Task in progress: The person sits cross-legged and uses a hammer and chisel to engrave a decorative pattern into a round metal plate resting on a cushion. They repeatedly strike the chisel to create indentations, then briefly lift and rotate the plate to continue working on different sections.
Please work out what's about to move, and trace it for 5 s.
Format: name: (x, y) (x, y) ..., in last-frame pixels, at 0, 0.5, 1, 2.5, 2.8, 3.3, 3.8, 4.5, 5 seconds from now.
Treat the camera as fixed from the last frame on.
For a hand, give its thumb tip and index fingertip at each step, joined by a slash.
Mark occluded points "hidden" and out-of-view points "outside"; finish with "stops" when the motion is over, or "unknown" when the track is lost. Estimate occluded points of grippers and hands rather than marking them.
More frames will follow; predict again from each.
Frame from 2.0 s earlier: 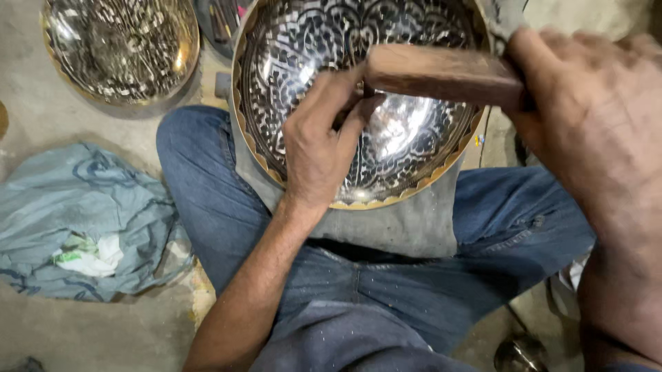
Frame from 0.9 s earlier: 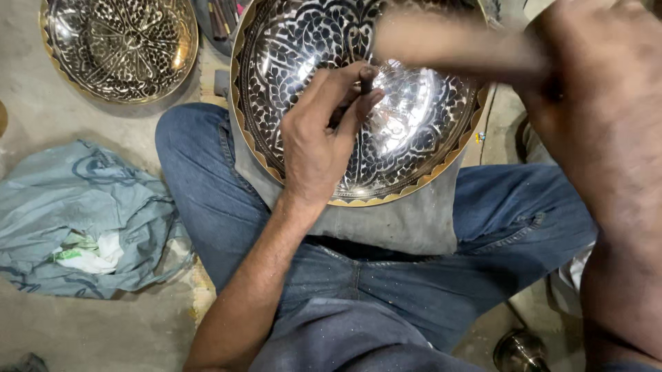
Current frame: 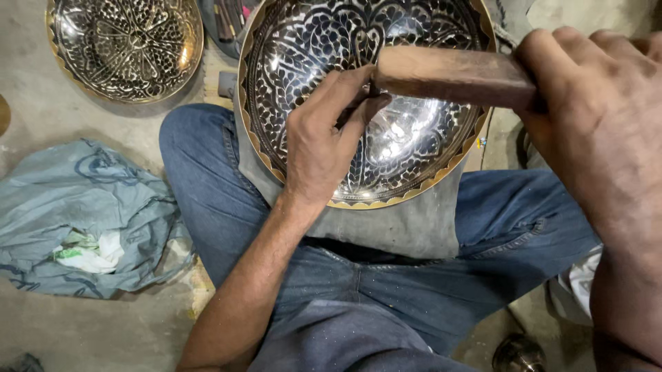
wooden striking stick: (478, 77) (482, 66) (497, 54) (578, 51) (485, 62) (472, 84) (496, 179) (411, 291) (400, 198)
small metal chisel: (370, 89) (374, 84) (374, 86) (370, 88) (367, 87) (368, 98) (276, 141) (286, 184) (279, 169)
left hand: (379, 104)/(375, 72) (383, 102)/(380, 71) (377, 102)/(376, 76) (375, 104)/(372, 73) (370, 103)/(369, 72) (378, 104)/(375, 73) (306, 137)/(290, 115) (293, 183)/(282, 163) (294, 168)/(284, 147)
right hand: (522, 98)/(542, 67) (517, 87)/(545, 61) (507, 81)/(532, 49) (510, 81)/(544, 40) (510, 102)/(535, 68) (506, 103)/(533, 67) (478, 216)/(485, 174) (433, 313)/(424, 271) (404, 229)/(421, 180)

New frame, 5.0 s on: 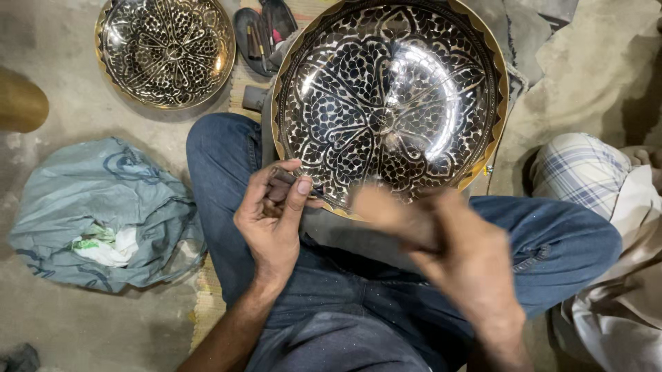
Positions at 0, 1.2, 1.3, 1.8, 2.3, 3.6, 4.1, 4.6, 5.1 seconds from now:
large engraved metal plate with brass rim: (388, 112) (384, 109) (385, 110) (461, 58) (459, 46) (442, 98) (444, 105) (440, 96) (443, 69)
wooden striking stick: (405, 220) (505, 161) (512, 156) (612, 92) (593, 90) (583, 169) (594, 181) (587, 172) (571, 143)
small metal chisel: (290, 182) (285, 169) (288, 174) (241, 155) hidden hidden outside (267, 77) (296, 169)
small dark square block: (277, 10) (277, 10) (277, 10) (277, 10) (277, 10) outside outside outside (322, 168)
left hand: (305, 182)/(297, 161) (300, 175)/(292, 161) (305, 179)/(297, 165) (256, 129)/(243, 130) (260, 75)/(250, 76) (282, 13)/outside outside outside (337, 183)/(300, 156)
right hand: (408, 251)/(428, 203) (463, 156)/(485, 137) (474, 157)/(491, 146) (567, 82)/(619, 74) (560, 61)/(595, 41) (533, 163)/(576, 122) (538, 172)/(575, 139) (533, 165)/(575, 131) (525, 130)/(566, 94)

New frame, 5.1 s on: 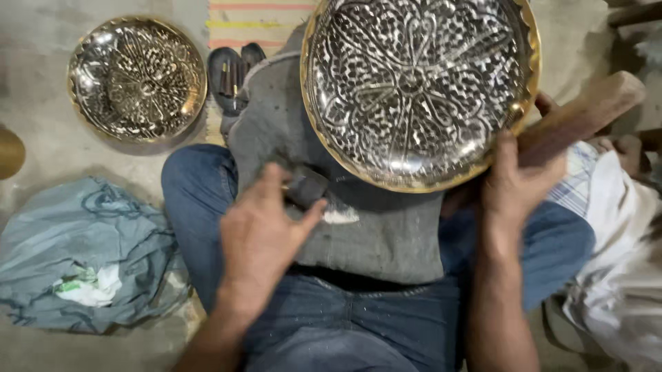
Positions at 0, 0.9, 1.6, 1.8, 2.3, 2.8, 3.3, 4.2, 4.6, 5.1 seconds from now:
large engraved metal plate with brass rim: (418, 79) (396, 59) (395, 40) (392, 47) (402, 82) (407, 76) (407, 78) (382, 62) (405, 39) (408, 24)
wooden striking stick: (550, 138) (507, 120) (505, 88) (502, 100) (488, 166) (510, 143) (510, 146) (500, 109) (526, 79) (526, 83)
small dark square block: (306, 187) (328, 187) (332, 185) (332, 185) (324, 181) (328, 180) (322, 162) (343, 177) stops
grey cloth cushion: (336, 191) (336, 191) (336, 191) (336, 191) (336, 191) (336, 191) (336, 191) (336, 191) (357, 147) (360, 142)
left hand: (327, 198)/(287, 175) (340, 201)/(309, 185) (345, 199)/(314, 182) (343, 199)/(314, 182) (332, 195)/(304, 175) (338, 195)/(310, 174) (332, 176)/(300, 161) (355, 200)/(310, 163) (340, 115)/(333, 103) (345, 63)/(348, 62)
right hand: (504, 130)/(539, 92) (481, 102)/(486, 92) (474, 70)/(486, 39) (478, 94)/(484, 59) (453, 149)/(490, 108) (485, 124)/(506, 95) (487, 123)/(501, 101) (468, 95)/(479, 62) (505, 53)/(508, 20) (498, 51)/outside

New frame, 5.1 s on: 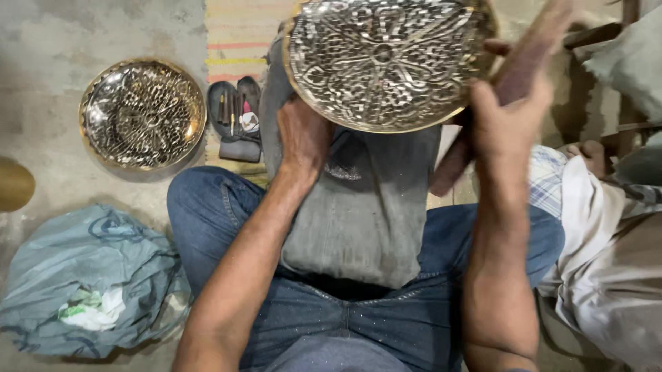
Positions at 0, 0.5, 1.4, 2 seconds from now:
large engraved metal plate with brass rim: (388, 52) (376, 53) (354, 103) (354, 103)
wooden striking stick: (502, 98) (467, 110) (409, 220) (426, 322)
small metal chisel: hidden hidden (324, 234) (283, 233)
small dark square block: (346, 155) (345, 174) (339, 230) (339, 230)
grey cloth cushion: (352, 160) (356, 214) stops
left hand: (334, 88)/(337, 87) (358, 184)/(331, 157) (352, 241)/(316, 212) (326, 254)/(324, 233)
right hand: (473, 72)/(500, 24) (436, 112)/(484, 60) (387, 240)/(404, 198) (416, 345)/(402, 290)

